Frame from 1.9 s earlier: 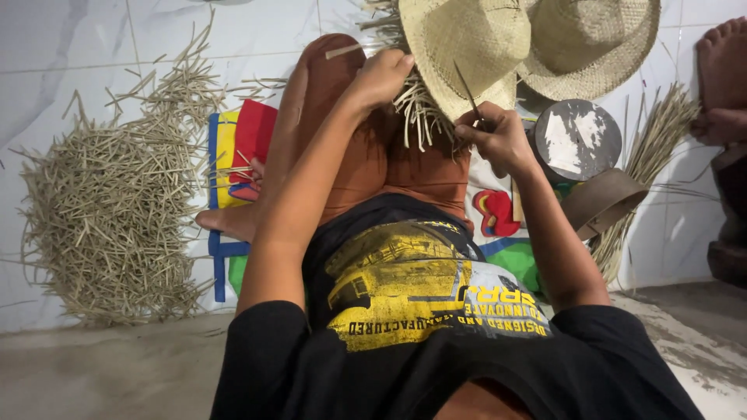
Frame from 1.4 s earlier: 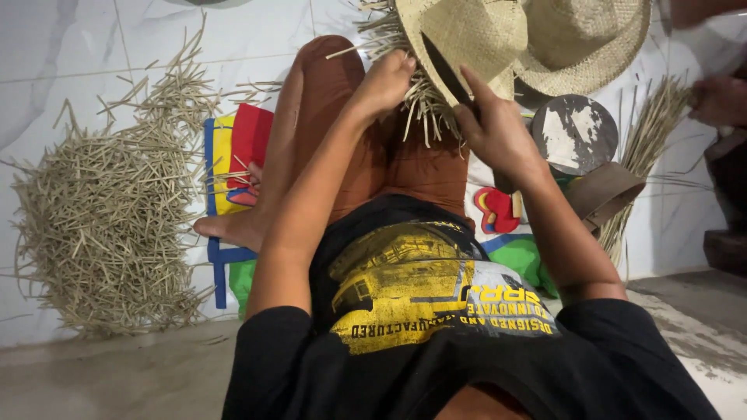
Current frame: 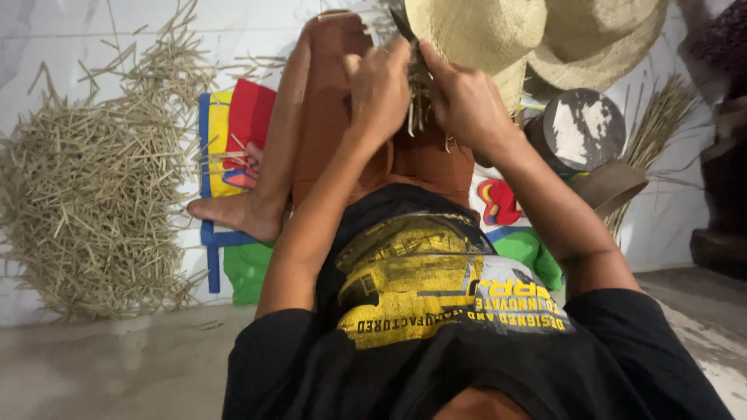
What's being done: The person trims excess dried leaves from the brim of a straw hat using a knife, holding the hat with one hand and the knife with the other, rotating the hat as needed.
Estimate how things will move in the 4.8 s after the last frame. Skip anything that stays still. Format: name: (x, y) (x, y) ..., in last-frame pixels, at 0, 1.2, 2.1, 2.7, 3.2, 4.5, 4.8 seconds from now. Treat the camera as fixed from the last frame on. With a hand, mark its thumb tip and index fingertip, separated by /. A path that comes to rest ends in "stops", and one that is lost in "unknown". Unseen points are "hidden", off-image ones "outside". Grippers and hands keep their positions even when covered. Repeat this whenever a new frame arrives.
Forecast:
straw hat with frayed brim: (479, 35) (449, 15) (456, 15) (450, 19) (446, 17) (435, 14) (438, 4)
dark-bladed knife: (423, 58) (467, 59) (462, 68) (459, 73) (422, 79) (482, 66) (481, 62)
left hand: (397, 59)/(401, 62) outside/(383, 17) (370, 0)/(391, 40) (401, 37)/(383, 65) (392, 64)/(393, 71) (186, 125)/(170, 101) (286, 47)/(253, 45)
right hand: (443, 96)/(427, 46) (446, 80)/(448, 77) (445, 90)/(445, 88) (444, 95)/(442, 92) (441, 102)/(419, 59) (464, 85)/(466, 52) (470, 80)/(477, 65)

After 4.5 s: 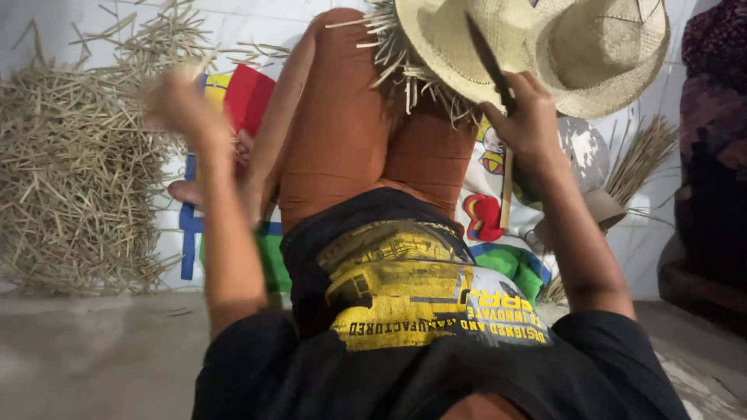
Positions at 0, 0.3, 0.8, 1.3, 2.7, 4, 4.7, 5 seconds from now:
straw hat with frayed brim: (469, 35) (472, 26) (480, 35) (477, 42) (473, 41) (494, 34) (501, 36) (498, 39)
dark-bladed knife: (505, 91) (502, 87) (485, 95) (479, 103) (444, 85) (491, 84) (493, 90) (484, 91)
left hand: (199, 98)/(188, 70) (322, 38)/(289, 30) (431, 29)/(413, 43) (434, 76)/(421, 73) (418, 69)/(426, 72) (446, 53)/(446, 38) (443, 64)/(447, 60) (456, 51)/(433, 65)
right hand: (484, 106)/(492, 76) (490, 102)/(497, 89) (474, 112)/(482, 96) (468, 119)/(471, 100) (458, 109)/(446, 70) (476, 93)/(482, 84) (479, 100)/(482, 84) (473, 104)/(474, 85)

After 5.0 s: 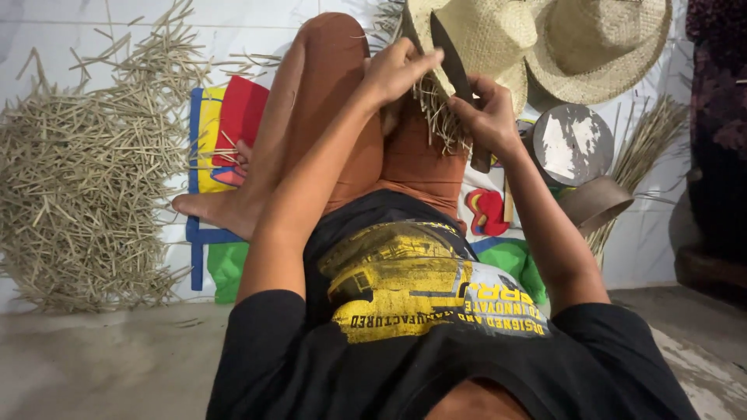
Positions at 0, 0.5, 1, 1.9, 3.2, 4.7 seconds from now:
dark-bladed knife: (465, 91) (466, 92) (466, 92) (465, 92) (442, 83) (495, 93)
left hand: (434, 54)/(413, 69) (415, 54)/(421, 63) (422, 63)/(421, 64) (434, 76)/(412, 53) (418, 65)/(420, 72) (193, 113)/(182, 86)
right hand: (454, 105)/(454, 86) (454, 104)/(453, 89) (455, 105)/(454, 87) (454, 105)/(456, 83) (460, 115)/(450, 71) (481, 106)/(485, 86)

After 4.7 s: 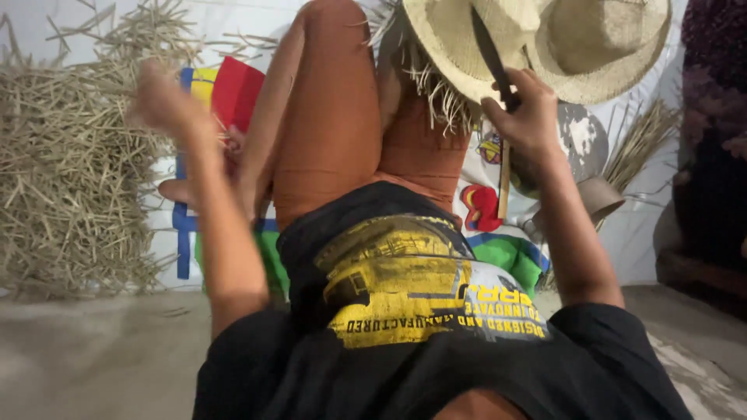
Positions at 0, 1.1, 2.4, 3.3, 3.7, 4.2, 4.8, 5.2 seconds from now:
straw hat with frayed brim: (473, 31) (494, 33) (487, 32) (489, 31) (489, 33) (493, 33) (480, 32) (479, 32)
dark-bladed knife: (504, 86) (479, 94) (475, 99) (460, 90) (454, 72) (517, 85) (475, 102) (467, 96)
left hand: (185, 92)/(174, 62) (432, 25)/(436, 30) (421, 39)/(407, 26) (434, 46)/(430, 56) (428, 58)/(437, 51) (190, 92)/(148, 60) (451, 78)/(440, 76) (430, 75)/(437, 73)
right hand: (488, 99)/(495, 79) (468, 111)/(473, 93) (467, 117)/(469, 95) (466, 123)/(462, 79) (463, 114)/(456, 64) (508, 119)/(529, 51) (492, 149)/(488, 102) (483, 141)/(476, 99)

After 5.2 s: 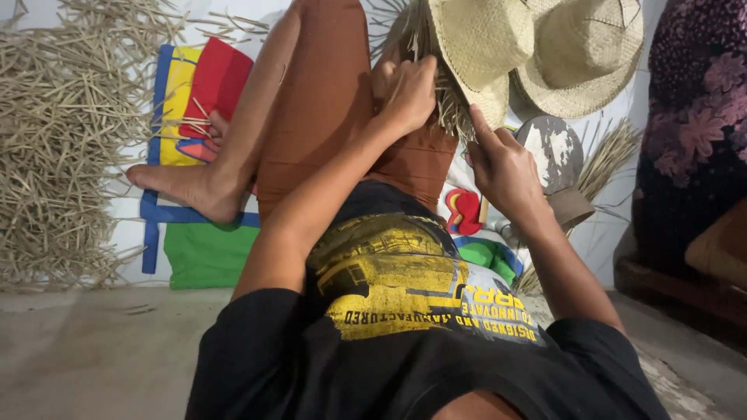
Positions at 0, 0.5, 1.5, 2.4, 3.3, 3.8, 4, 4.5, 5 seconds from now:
straw hat with frayed brim: (479, 44) (483, 38) (470, 44) (481, 44) (478, 43) (485, 46) (488, 45) (494, 37) (503, 40)
dark-bladed knife: (465, 105) (453, 72) (508, 100) (484, 103) (459, 103) (454, 89) (496, 93) (497, 114) (492, 118)
left hand: (425, 81)/(432, 80) (438, 76)/(442, 72) (166, 69)/(134, 51) (429, 78)/(416, 59) (418, 57)/(421, 63) (361, 34)/(360, 29) (150, 60)/(131, 41) (453, 31)/(442, 26) (464, 45)/(455, 42)
right hand: (476, 151)/(473, 109) (463, 116)/(457, 72) (493, 126)/(502, 100) (466, 129)/(479, 106) (466, 137)/(464, 104) (459, 117)/(459, 80) (494, 121)/(500, 85) (517, 125)/(504, 102) (515, 126)/(494, 105)

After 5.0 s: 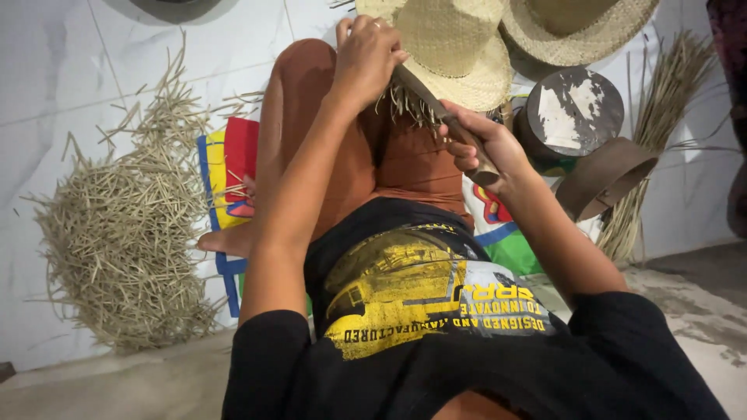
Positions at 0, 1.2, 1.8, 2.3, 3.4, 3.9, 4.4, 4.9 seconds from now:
straw hat with frayed brim: (441, 35) (456, 40) (459, 34) (407, 57) (407, 48) (413, 47) (412, 51) (410, 56)
dark-bladed knife: (441, 114) (446, 115) (420, 139) (463, 97) (419, 113) (422, 115) (416, 111) (460, 87)
left hand: (405, 53)/(396, 53) (416, 56)/(407, 64) (405, 41)/(406, 46) (325, 99)/(317, 81) (375, 67)/(388, 73) (392, 94)/(397, 94) (382, 87)/(390, 91) (234, 116)/(202, 122)
right hand: (463, 116)/(441, 101) (466, 117)/(445, 99) (441, 138)/(416, 124) (482, 113)/(476, 78) (441, 142)/(423, 113) (442, 143)/(426, 115) (440, 140)/(422, 111) (460, 120)/(462, 84)

